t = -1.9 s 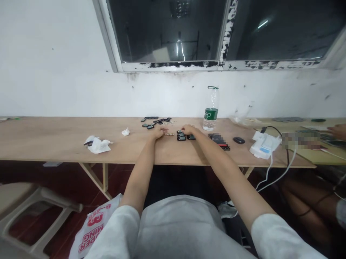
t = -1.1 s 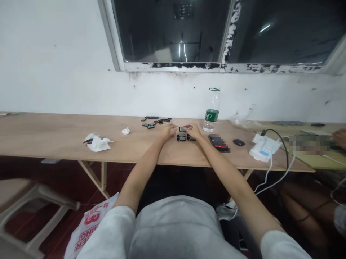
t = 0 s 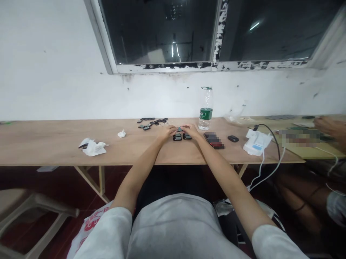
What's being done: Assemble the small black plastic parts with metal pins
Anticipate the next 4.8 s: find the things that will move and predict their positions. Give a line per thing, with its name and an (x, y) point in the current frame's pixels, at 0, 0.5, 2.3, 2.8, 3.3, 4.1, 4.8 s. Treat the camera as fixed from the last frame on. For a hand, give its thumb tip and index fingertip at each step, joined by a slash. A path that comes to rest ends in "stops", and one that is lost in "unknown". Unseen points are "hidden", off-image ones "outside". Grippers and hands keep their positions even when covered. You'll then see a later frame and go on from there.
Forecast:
left hand: (176, 131)/(178, 131) (177, 130)/(178, 130) (162, 134)/(163, 133) (161, 132)/(163, 131) (160, 133)/(162, 132) (162, 134)/(164, 132) (164, 137)/(163, 135)
right hand: (178, 127)/(180, 128) (177, 127)/(180, 126) (188, 127)/(186, 130) (189, 129)/(186, 131) (191, 129)/(188, 131) (190, 133)/(186, 131) (188, 133)/(187, 133)

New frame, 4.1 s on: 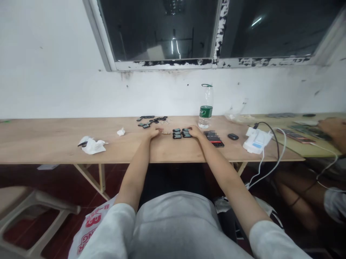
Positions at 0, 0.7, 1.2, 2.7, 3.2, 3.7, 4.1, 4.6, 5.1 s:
small black plastic part: (185, 129) (186, 130) (187, 127) (176, 130) (187, 129) stops
left hand: (162, 133)/(164, 131) (164, 135)/(163, 133) (165, 130)/(164, 130) (175, 131)/(174, 127) (170, 133)/(169, 131) (166, 136)/(165, 131) (165, 135)/(163, 133) (167, 133)/(164, 133) (173, 129)/(172, 128)
right hand: (189, 131)/(185, 129) (188, 131)/(187, 131) (190, 128)/(188, 126) (174, 129)/(178, 127) (190, 128)/(189, 127) (188, 130)/(188, 131) (185, 133)/(191, 134) (186, 133)/(189, 134) (183, 128)/(186, 125)

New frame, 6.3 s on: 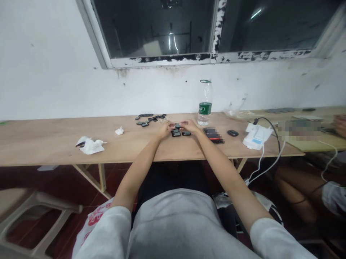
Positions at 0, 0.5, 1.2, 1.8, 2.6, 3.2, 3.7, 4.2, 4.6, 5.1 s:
small black plastic part: (177, 125) (177, 126) (185, 130) (185, 130) (185, 130) (185, 130) (185, 130) (185, 130) hidden hidden
small black plastic part: (186, 133) (186, 133) (186, 133) (186, 133) (179, 126) (179, 126) (181, 127) (187, 132) stops
left hand: (175, 127)/(175, 126) (176, 129)/(174, 126) (167, 129)/(165, 128) (167, 133)/(165, 131) (176, 127)/(176, 126) (178, 128)/(176, 128) (177, 127)/(175, 126) (168, 130)/(166, 131) stops
right hand: (176, 125)/(179, 124) (176, 127)/(178, 125) (187, 128)/(188, 129) (186, 134)/(193, 132) (178, 126)/(181, 125) (177, 128)/(179, 126) (181, 127)/(182, 127) (186, 133)/(191, 132) (184, 128)/(185, 129) (175, 137)/(179, 135)

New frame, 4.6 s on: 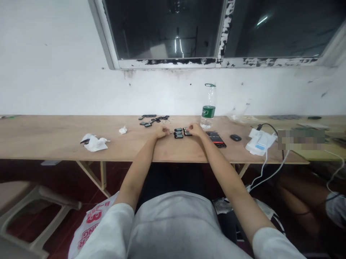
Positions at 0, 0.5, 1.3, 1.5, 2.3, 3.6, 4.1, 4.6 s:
small black plastic part: (179, 136) (179, 136) (181, 129) (181, 128) (180, 133) stops
left hand: (170, 135)/(169, 132) (170, 133)/(169, 133) (178, 128)/(178, 127) (178, 129)/(179, 128) unknown
right hand: (186, 130)/(188, 131) (178, 138)/(182, 136) (179, 126)/(184, 127) (179, 125)/(184, 127) (178, 131)/(181, 132) (182, 130)/(178, 131) (183, 131)/(181, 131) (180, 127)/(179, 127)

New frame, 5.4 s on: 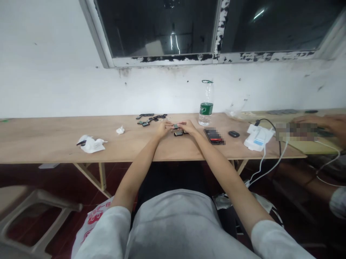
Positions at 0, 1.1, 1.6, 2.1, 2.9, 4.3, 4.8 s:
left hand: (174, 127)/(174, 126) (177, 130)/(178, 130) (170, 132)/(170, 131) (165, 134)/(165, 132) (173, 127)/(174, 125) (178, 126)/(175, 130) (182, 133)/(180, 129)
right hand: (175, 125)/(176, 126) (183, 123)/(181, 125) (176, 128)/(177, 128) (179, 124)/(178, 124) (177, 125)/(178, 125) (184, 126)/(181, 126) (180, 128)/(180, 131)

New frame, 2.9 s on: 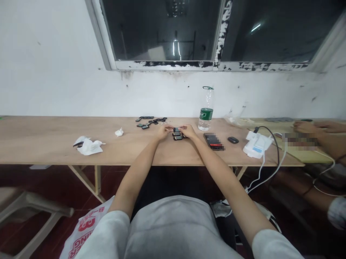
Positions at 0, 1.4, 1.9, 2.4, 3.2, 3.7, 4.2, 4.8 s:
left hand: (173, 131)/(174, 129) (178, 130)/(175, 134) (181, 137)/(180, 133) (180, 136)/(178, 133) (172, 131)/(172, 134) (167, 129)/(168, 130) (174, 129)/(172, 132) (177, 131)/(179, 131)
right hand: (177, 129)/(178, 129) (183, 130)/(181, 130) (180, 132)/(179, 135) (177, 132)/(177, 133) (185, 130)/(184, 134) (187, 131)/(183, 131) (188, 130)/(186, 128) (179, 127)/(180, 126)

